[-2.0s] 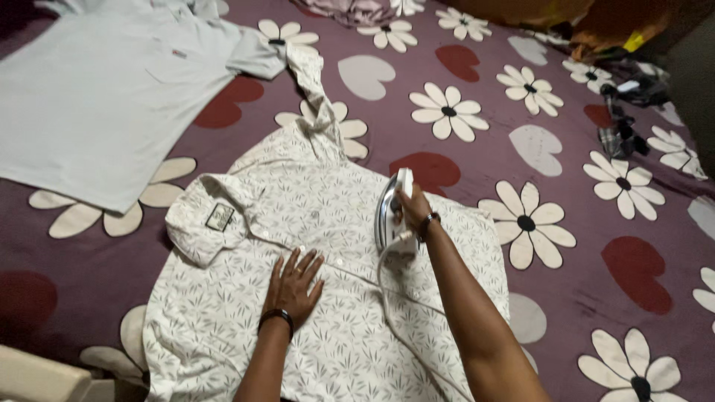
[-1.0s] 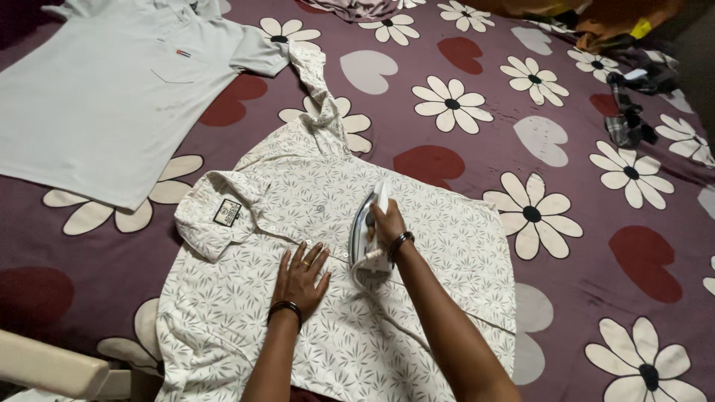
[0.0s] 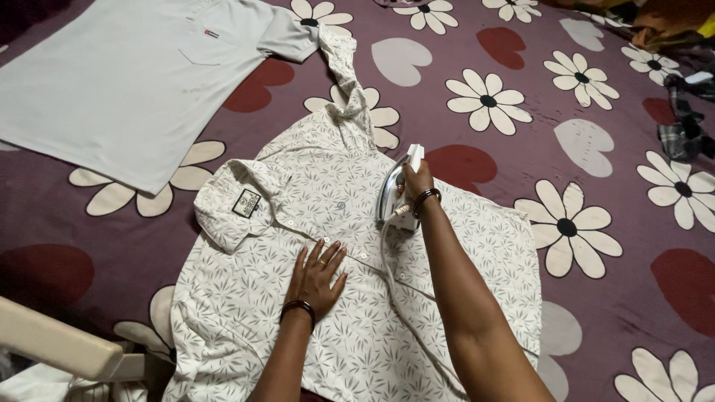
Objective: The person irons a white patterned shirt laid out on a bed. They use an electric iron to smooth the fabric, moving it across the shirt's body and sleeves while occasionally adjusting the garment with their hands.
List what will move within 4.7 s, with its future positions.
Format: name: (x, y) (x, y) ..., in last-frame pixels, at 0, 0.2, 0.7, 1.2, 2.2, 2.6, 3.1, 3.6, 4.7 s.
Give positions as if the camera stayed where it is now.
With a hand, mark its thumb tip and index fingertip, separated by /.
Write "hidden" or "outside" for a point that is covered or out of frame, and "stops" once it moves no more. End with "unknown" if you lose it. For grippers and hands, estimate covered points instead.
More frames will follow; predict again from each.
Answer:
white and silver electric iron: (399, 190) (391, 195) (361, 222) (364, 207) (353, 206) (362, 185) (372, 174) (357, 185) (327, 165)
left hand: (344, 276)/(343, 247) (344, 275)/(342, 246) (328, 256)/(323, 231) (314, 255)/(303, 227) (312, 252)/(302, 225) stops
right hand: (404, 163)/(407, 166) (396, 168)/(401, 168) (365, 191)/(373, 192) (371, 177)/(381, 179) (359, 177)/(364, 179) (366, 156)/(366, 159) (367, 150)/(368, 154) (354, 172)/(360, 155) (323, 152)/(328, 135)

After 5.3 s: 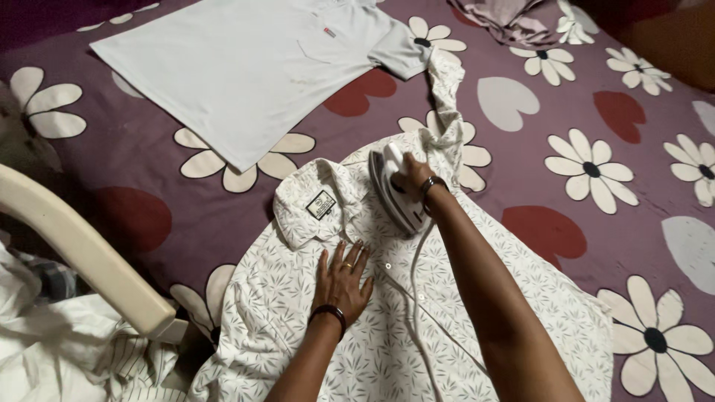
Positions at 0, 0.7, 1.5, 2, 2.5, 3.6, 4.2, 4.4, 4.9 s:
white and silver electric iron: (397, 190) (387, 216) (377, 200) (390, 186) (409, 190) (372, 246) (361, 257) (362, 262) (430, 262)
left hand: (369, 278)/(364, 247) (369, 280)/(365, 246) (374, 277)/(365, 245) (372, 278)/(364, 248) (371, 278)/(366, 246) (337, 279)/(331, 250) (320, 291)/(318, 260) (323, 290)/(322, 261) (357, 297)/(353, 269)
right hand: (393, 176)/(404, 158) (379, 203)/(383, 180) (369, 188)/(374, 173) (387, 171)/(396, 156) (408, 175)/(418, 162) (369, 215)/(382, 215) (355, 225)/(374, 223) (357, 234)/(374, 231) (434, 231)/(438, 234)

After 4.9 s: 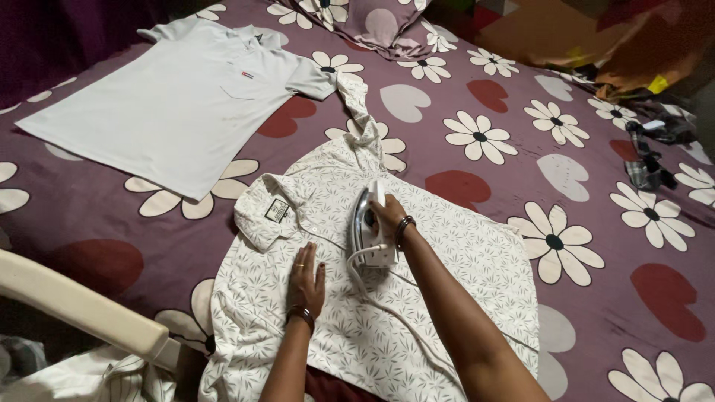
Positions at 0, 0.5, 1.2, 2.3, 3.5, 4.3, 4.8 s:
white and silver electric iron: (373, 227) (383, 240) (419, 261) (463, 276) (519, 298) (465, 241) (493, 248)
left hand: (322, 264)/(313, 243) (340, 269)/(335, 245) (347, 270)/(346, 248) (352, 269)/(348, 246) stops
right hand: (369, 201)/(375, 205) (381, 216)/(392, 209) (418, 240)/(427, 235) (469, 254)/(475, 254) (526, 275)/(526, 273) (471, 221)/(476, 216) (500, 228)/(505, 229)

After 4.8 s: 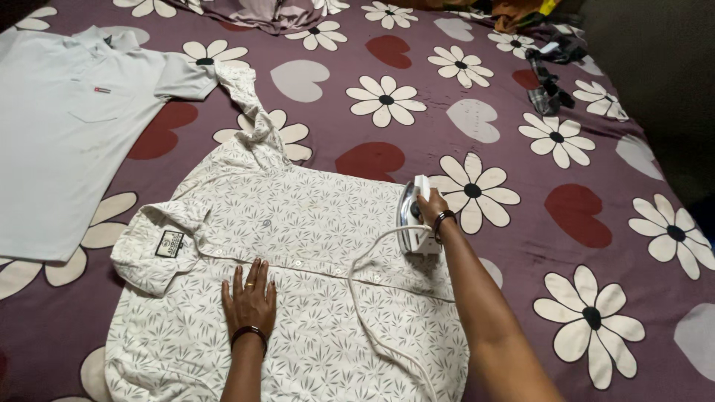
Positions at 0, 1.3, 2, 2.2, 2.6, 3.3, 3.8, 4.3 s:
white and silver electric iron: (417, 218) (452, 297) (488, 321) (492, 326) (506, 349) outside outside (577, 344)
left hand: (271, 284)/(263, 261) (271, 287)/(262, 263) (272, 291)/(263, 267) (274, 294)/(264, 268) (286, 299)/(269, 274) (337, 323)/(330, 291) (322, 319)/(315, 288) (328, 307)/(314, 279)
right hand: (418, 197)/(424, 195) (448, 262)/(453, 254) (472, 277)/(478, 269) (478, 279)/(482, 272) (474, 293)/(474, 281) (453, 336)/(448, 321) (478, 343)/(475, 319) (537, 301)/(536, 282)

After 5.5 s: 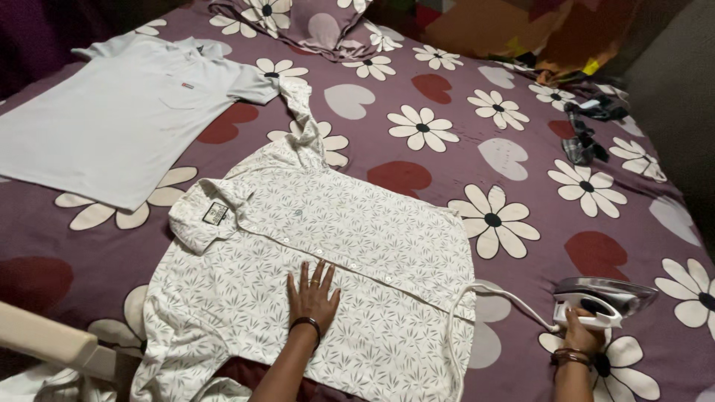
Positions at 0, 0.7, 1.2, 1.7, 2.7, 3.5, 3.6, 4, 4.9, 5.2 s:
white and silver electric iron: (598, 303) (594, 305) (580, 306) stops
left hand: (338, 291)/(330, 265) (336, 293)/(328, 267) (334, 299)/(330, 271) (222, 191)/(230, 193) outside/(11, 218) (45, 226)/(62, 214) (48, 222)/(64, 211) (47, 216)/(63, 217) (148, 315)/(171, 294) (164, 302)/(165, 288)
right hand: (567, 301)/(575, 303) (567, 309)/(588, 303) (592, 328)/(617, 342) (353, 344)/(343, 336) outside outside outside outside/(252, 398) (409, 302)/(406, 293) (415, 274)/(417, 273)

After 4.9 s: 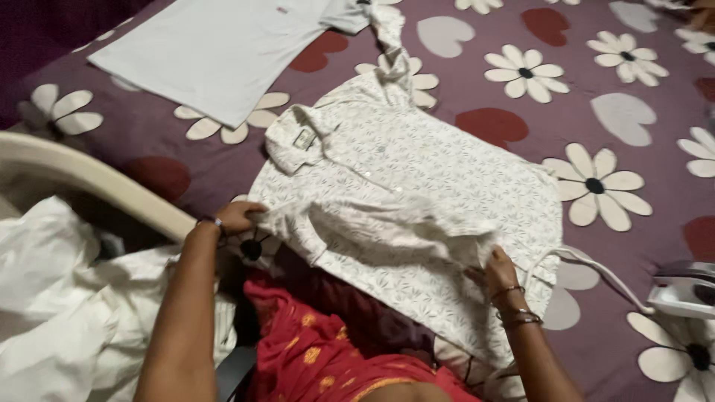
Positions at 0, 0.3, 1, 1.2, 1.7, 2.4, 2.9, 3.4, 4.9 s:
white leaf-patterned shirt: (404, 201) (402, 197) (405, 197) (403, 197) (407, 200) (401, 182) (412, 186) (416, 194) (411, 202)
left hand: (248, 224)/(266, 210) (262, 215)/(262, 205) (273, 207)/(269, 206) (281, 200)/(279, 196) (314, 194)/(309, 190) (330, 205)/(324, 194) (328, 274)/(338, 262) (313, 273)/(324, 272) (286, 195)/(280, 193)
right hand: (486, 257)/(484, 248) (496, 232)/(497, 232) (499, 237)/(503, 247) (533, 251)/(533, 252) (531, 294)/(538, 300) (524, 313)/(535, 300) (547, 335)/(544, 319) (519, 349)/(516, 340) (329, 306)/(313, 284)

